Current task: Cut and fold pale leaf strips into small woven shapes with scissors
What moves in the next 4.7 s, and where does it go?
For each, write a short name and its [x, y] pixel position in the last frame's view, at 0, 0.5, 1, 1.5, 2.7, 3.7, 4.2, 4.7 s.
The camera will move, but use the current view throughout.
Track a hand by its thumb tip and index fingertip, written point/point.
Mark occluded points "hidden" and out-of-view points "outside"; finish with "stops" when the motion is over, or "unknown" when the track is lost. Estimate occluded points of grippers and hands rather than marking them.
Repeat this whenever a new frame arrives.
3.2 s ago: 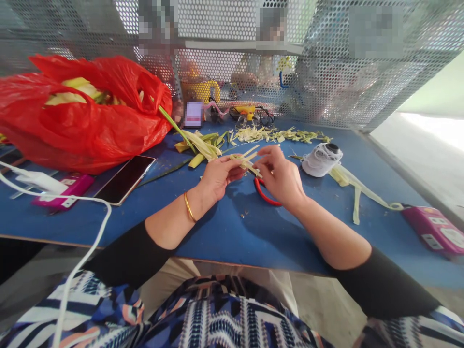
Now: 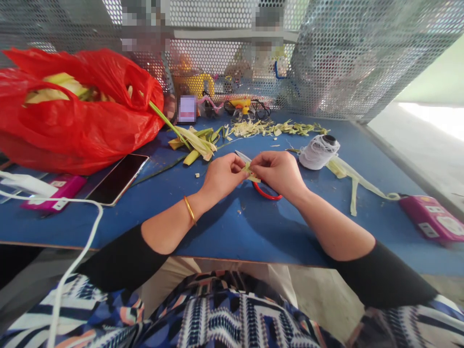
left hand: [249, 175]/[244, 171] [247, 176]/[248, 169] [245, 178]/[249, 163] [247, 177]/[247, 166] [248, 178]/[248, 162] [250, 178]/[247, 170] [252, 171]/[244, 164] [248, 178]/[249, 170]
right hand: [255, 169]/[251, 171] [252, 170]/[253, 163] [249, 175]/[247, 172] [246, 174]/[249, 168] [251, 171]/[253, 170] [252, 171]/[256, 162] [252, 168]/[254, 166] [252, 170]/[251, 166]

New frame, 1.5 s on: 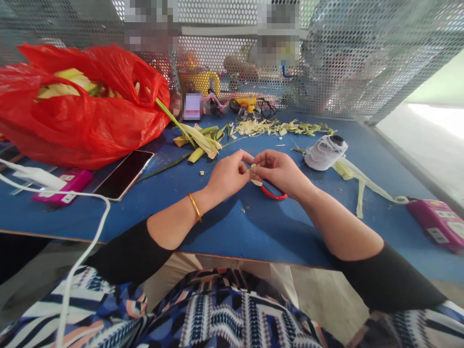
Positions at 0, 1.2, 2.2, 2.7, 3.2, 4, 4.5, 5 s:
woven pale leaf cross: [252, 172] [254, 173] [255, 172] [254, 167] [253, 171] [261, 176] [262, 182] [242, 154]
left hand: [252, 176]/[253, 165] [253, 177]/[254, 161] [255, 177]/[253, 169] [258, 170]/[250, 162] [253, 177]/[255, 169] [270, 187]/[260, 188] [277, 190]/[266, 194] [253, 152]/[250, 157]
right hand: [251, 173]/[255, 167] [256, 170]/[258, 169] [258, 170]/[262, 161] [258, 167]/[260, 165] [258, 169]/[256, 164] [257, 157]/[262, 164] [255, 160]/[259, 166] [242, 171]/[245, 180]

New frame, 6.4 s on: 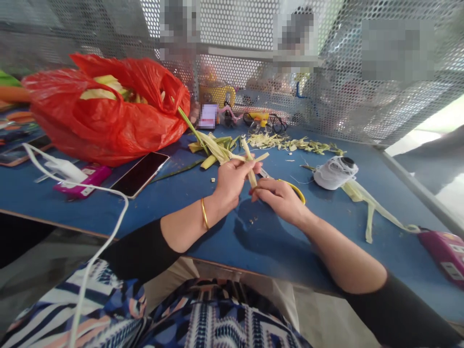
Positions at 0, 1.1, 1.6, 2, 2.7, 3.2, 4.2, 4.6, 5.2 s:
woven pale leaf cross: [249, 161] [288, 187] [280, 180] [281, 182] [278, 181] [279, 182] [276, 181] [265, 165] [241, 149]
wide pale leaf piece: [215, 148] [211, 146] [213, 150] [213, 150] [221, 142] [220, 145] [220, 146] [236, 148] [261, 153]
left hand: [259, 161]/[260, 161] [293, 193]/[296, 187] [286, 184]/[290, 186] [289, 182]/[292, 186] [289, 180]/[290, 188] [289, 180]/[292, 188] [289, 179]/[290, 179] [276, 163]/[276, 170] [247, 147]/[249, 146]
right hand: [258, 193]/[256, 203] [224, 171]/[222, 171] [247, 164]/[239, 158] [237, 172]/[224, 166] [234, 177]/[230, 179] [240, 175]/[229, 167] [226, 167]/[226, 173] unknown

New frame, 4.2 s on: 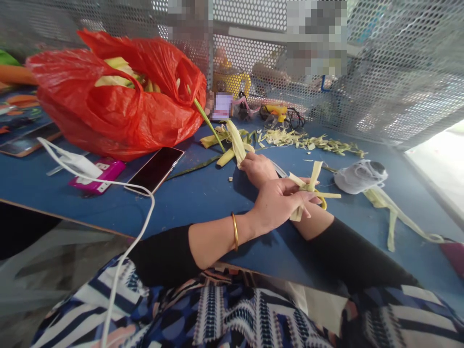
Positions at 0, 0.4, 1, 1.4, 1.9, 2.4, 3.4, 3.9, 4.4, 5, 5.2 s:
woven pale leaf cross: [309, 189] [298, 171] [267, 151] [273, 163] [282, 178] [283, 182] [296, 197] [289, 203] [298, 207] [295, 197] [294, 193]
wide pale leaf piece: [237, 143] [254, 147] [281, 153] stops
left hand: [327, 190]/[323, 188] [313, 171]/[311, 178] [276, 150]/[278, 149] [285, 163]/[285, 163] [293, 179]/[295, 178] [295, 185]/[297, 182] [312, 198]/[305, 204] [303, 207]/[302, 212] [328, 219]/[307, 224] [310, 198]/[306, 202] [307, 186]/[305, 194]

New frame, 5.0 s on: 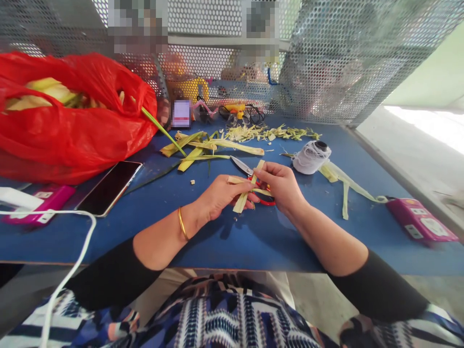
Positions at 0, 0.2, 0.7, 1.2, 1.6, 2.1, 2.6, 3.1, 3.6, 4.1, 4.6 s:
woven pale leaf cross: [250, 187] [249, 182] [244, 175] [241, 167] [242, 169] [241, 171] [247, 180] [233, 169] [231, 181] [238, 173] [238, 173]
red and yellow scissors: [258, 185] [258, 185] [258, 185] [258, 185] [258, 185] [258, 185] [258, 185] [258, 182] [278, 180] [285, 177] [299, 158]
wide pale leaf piece: [239, 147] [239, 147] [239, 147] [239, 147] [239, 147] [239, 147] [239, 147] [239, 147] [239, 147] [253, 149] [251, 132]
left hand: [259, 185]/[259, 189] [254, 174]/[257, 182] [254, 173]/[251, 175] [249, 171]/[248, 166] [246, 171]/[246, 166] [253, 170]/[244, 176] [258, 175]/[251, 187] [240, 166]/[238, 175] [236, 179]/[229, 187] [245, 146]/[240, 147] [242, 134]/[241, 141]
right hand: [250, 169]/[260, 181] [254, 161]/[258, 173] [258, 167]/[261, 174] [241, 182]/[249, 197] [244, 183]/[254, 197] [248, 175]/[259, 192] [249, 169]/[253, 179] [265, 188]/[262, 180] [269, 189]/[263, 184] [262, 183]/[269, 177] [269, 163]/[273, 160]

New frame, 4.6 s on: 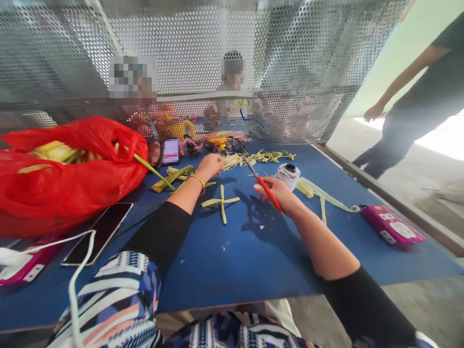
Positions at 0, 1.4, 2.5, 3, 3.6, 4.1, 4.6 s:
woven pale leaf cross: [222, 201] [222, 201] [222, 201] [222, 202] [225, 209] [229, 214] [229, 214]
red and yellow scissors: [264, 186] [264, 185] [255, 200] [248, 206] stops
wide pale leaf piece: [231, 162] [243, 163] [186, 187] [172, 193] stops
left hand: [224, 165]/[224, 171] [241, 167]/[239, 171] [178, 187]/[186, 182] [214, 198]/[211, 198] [229, 204]/[223, 214] [235, 212]/[231, 215] [237, 214]/[231, 223]
right hand: [247, 189]/[252, 185] [245, 179]/[258, 193] [257, 195]/[261, 193] [241, 197]/[239, 190] [229, 209]/[231, 212] [231, 207]/[234, 215] [230, 204]/[229, 208]

